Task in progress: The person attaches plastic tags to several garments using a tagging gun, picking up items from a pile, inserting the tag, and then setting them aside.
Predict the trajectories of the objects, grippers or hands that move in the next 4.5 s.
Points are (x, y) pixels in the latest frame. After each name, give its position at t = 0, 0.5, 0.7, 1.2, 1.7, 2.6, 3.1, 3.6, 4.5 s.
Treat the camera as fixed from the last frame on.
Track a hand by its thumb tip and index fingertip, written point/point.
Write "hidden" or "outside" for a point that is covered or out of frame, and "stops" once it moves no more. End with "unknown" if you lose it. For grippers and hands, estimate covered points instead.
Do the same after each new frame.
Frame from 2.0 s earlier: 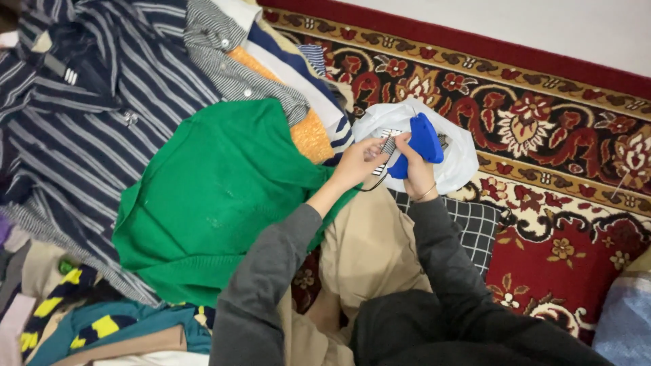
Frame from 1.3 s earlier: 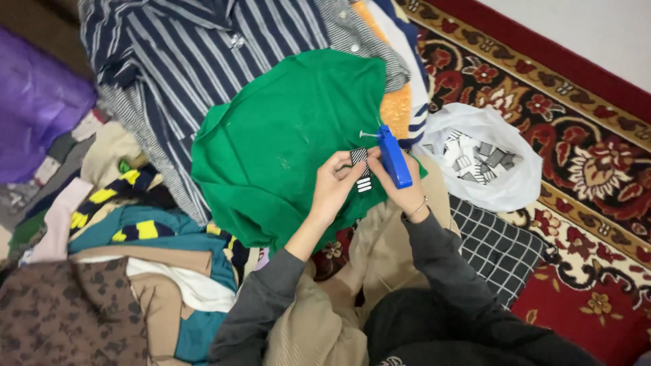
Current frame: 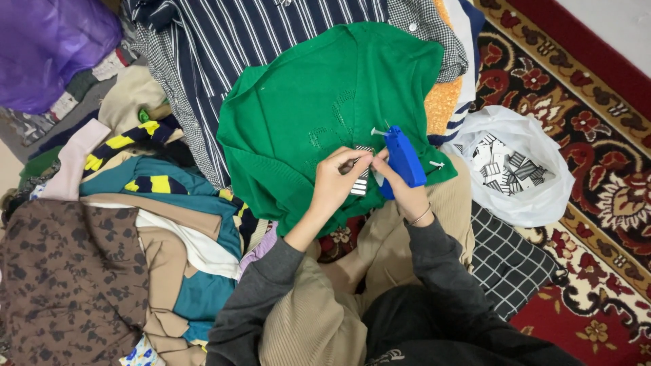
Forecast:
blue tagging gun: (403, 160) (397, 161) (395, 163) (391, 163) (391, 163) (387, 174) (388, 169) (386, 162) (390, 154)
black-and-white striped tag: (361, 172) (359, 171) (358, 171) (355, 168) (352, 163) (355, 149) (358, 156) (355, 155) (358, 150)
left hand: (372, 159)/(372, 153) (367, 159)/(370, 155) (366, 159)/(368, 159) (362, 158)/(363, 156) (355, 155)/(356, 152) (352, 159)/(355, 158) (355, 162)/(359, 162) (326, 143)/(330, 145) (287, 128)/(304, 142)
right hand: (370, 158)/(374, 156) (364, 167)/(369, 164) (364, 166)/(370, 163) (359, 165)/(365, 160) (360, 168)/(362, 162) (364, 170)/(356, 180) (370, 161)/(353, 171) (369, 150)/(349, 162) (373, 149)/(354, 161)

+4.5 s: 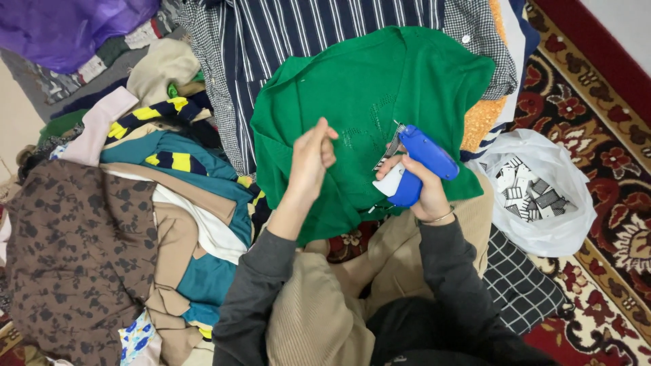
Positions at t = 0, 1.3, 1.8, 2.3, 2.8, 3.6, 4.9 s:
blue tagging gun: (421, 161) (361, 85) (370, 75) (365, 85) (365, 93) (358, 99) (361, 101)
black-and-white striped tag: (389, 153) (332, 86) (339, 74) (336, 85) (336, 96) (328, 108) (333, 110)
green knit cardigan: (364, 127) (366, 137) (365, 138) (367, 141) (368, 145) (370, 148) (370, 150)
left hand: (322, 120)/(336, 137) (288, 46)/(287, 56) (310, 76)/(298, 90) (313, 105)/(303, 98) (306, 56)/(307, 64) (303, 63)/(311, 66) (316, 74)/(321, 76)
right hand: (404, 154)/(383, 163) (345, 86)/(336, 92) (354, 73)/(345, 72) (350, 79)/(334, 92) (351, 98)/(331, 93) (340, 105)/(336, 126) (344, 104)/(340, 123)

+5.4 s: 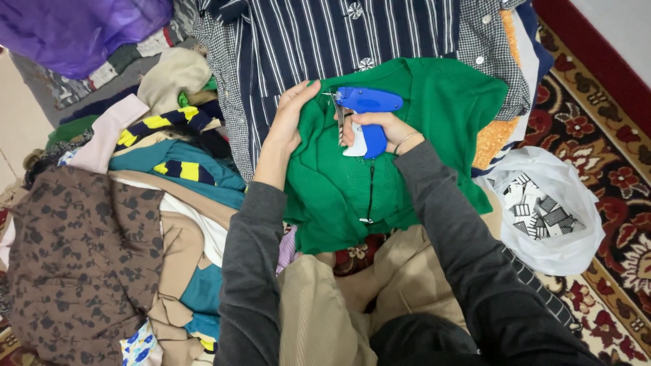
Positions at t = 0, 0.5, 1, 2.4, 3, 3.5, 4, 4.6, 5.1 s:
left hand: (315, 84)/(320, 84) (322, 86)/(326, 85) (318, 83)/(325, 84) (318, 89)/(325, 85) (317, 88)/(325, 85) (318, 91)/(323, 87) (320, 93)/(325, 87) (322, 101)/(327, 90) (325, 104)/(329, 93)
right hand: (350, 114)/(344, 131) (350, 114)/(347, 132) (349, 113)/(346, 130) (350, 113)/(346, 132) (349, 112)/(346, 131) (349, 112)/(346, 131) (348, 113)/(345, 130) (347, 116)/(344, 132) (346, 114)/(336, 117)

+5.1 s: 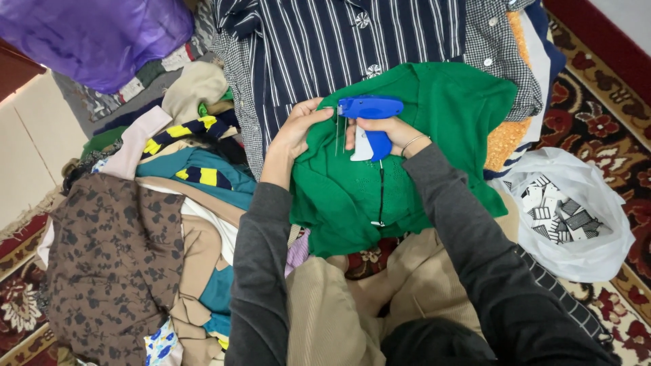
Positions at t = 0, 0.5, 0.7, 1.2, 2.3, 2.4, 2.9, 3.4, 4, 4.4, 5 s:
black-and-white striped tag: (344, 131) (343, 135) (340, 137) (340, 138) (339, 135) (339, 134) (328, 128) (322, 124) (337, 126) (332, 131) (338, 128)
left hand: (335, 111)/(338, 101) (340, 114)/(338, 108) (342, 113)/(338, 110) (342, 113)/(338, 111) (343, 113)/(344, 107) (343, 112)/(345, 108) (332, 96)/(338, 95) (319, 93)/(321, 94) (340, 104)/(340, 100) (339, 103)/(341, 102) (338, 106)/(338, 109)
right hand: (354, 121)/(345, 124) (351, 116)/(347, 118) (350, 116)/(350, 129) (352, 118)/(351, 136) (353, 114)/(358, 136) (352, 115)/(357, 137) (333, 118)/(341, 119) (355, 103)/(348, 119) (354, 103)/(346, 119) (356, 100)/(347, 116) (362, 103)/(351, 119)

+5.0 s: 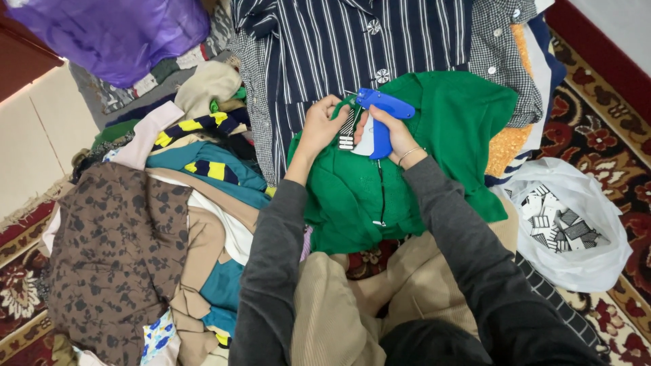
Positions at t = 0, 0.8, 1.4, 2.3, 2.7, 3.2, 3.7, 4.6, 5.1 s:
blue tagging gun: (382, 115) (392, 114) (400, 112) (404, 107) (500, 201) hidden hidden hidden (489, 109)
black-and-white striped tag: (347, 128) (339, 114) (347, 125) (347, 126) (350, 121) (350, 114) stops
green knit cardigan: (390, 166) (389, 163) (389, 163) (386, 160) (387, 155) (394, 154) (391, 138) stops
left hand: (346, 109)/(346, 112) (327, 92)/(330, 98) (335, 95)/(335, 99) (335, 88)/(326, 84) (324, 85)/(323, 93) (322, 87)/(321, 89) (305, 267)/(363, 256) (347, 232)/(355, 237) (347, 108)/(340, 93)
right hand: (370, 107)/(358, 122) (385, 106)/(368, 120) (401, 99)/(380, 114) (405, 96)/(386, 105) (517, 254)/(508, 237) (569, 309)/(576, 321) (513, 279)/(517, 293) (528, 187)/(543, 219) (451, 144)/(458, 125)

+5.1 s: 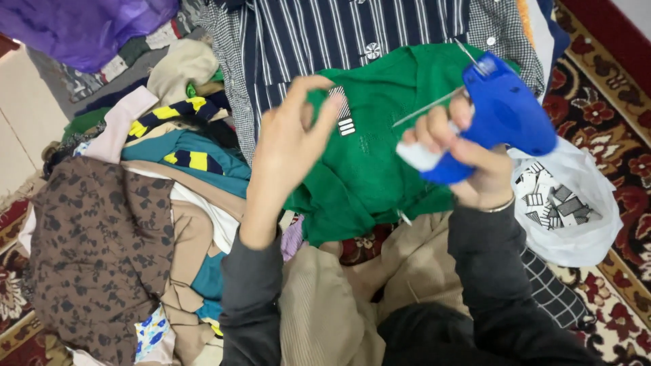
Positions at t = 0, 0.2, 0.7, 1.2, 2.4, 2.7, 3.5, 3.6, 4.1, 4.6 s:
blue tagging gun: (498, 114) (483, 98) (454, 61) (456, 56) (498, 38) (494, 107) (413, 198) (418, 197) (481, 171) (473, 172)
black-and-white striped tag: (342, 111) (342, 111) (343, 114) (347, 115) (336, 127) (339, 127) (345, 126) stops
left hand: (341, 112)/(333, 94) (309, 95)/(295, 92) (324, 105)/(299, 114) (309, 87)/(283, 110) (300, 47)/(302, 62) (318, 87)/(341, 86) (375, 157)/(408, 152) (379, 157)/(410, 152) (417, 174)/(416, 156) (428, 165)/(417, 144)
right hand: (457, 153)/(464, 130) (435, 102)/(451, 99) (419, 77)/(432, 71) (424, 69)/(433, 73) (456, 39)/(463, 30) (452, 111)/(457, 102) (398, 199)/(408, 197) (403, 195)/(412, 194) (446, 167)/(457, 168) (441, 170)/(450, 169)

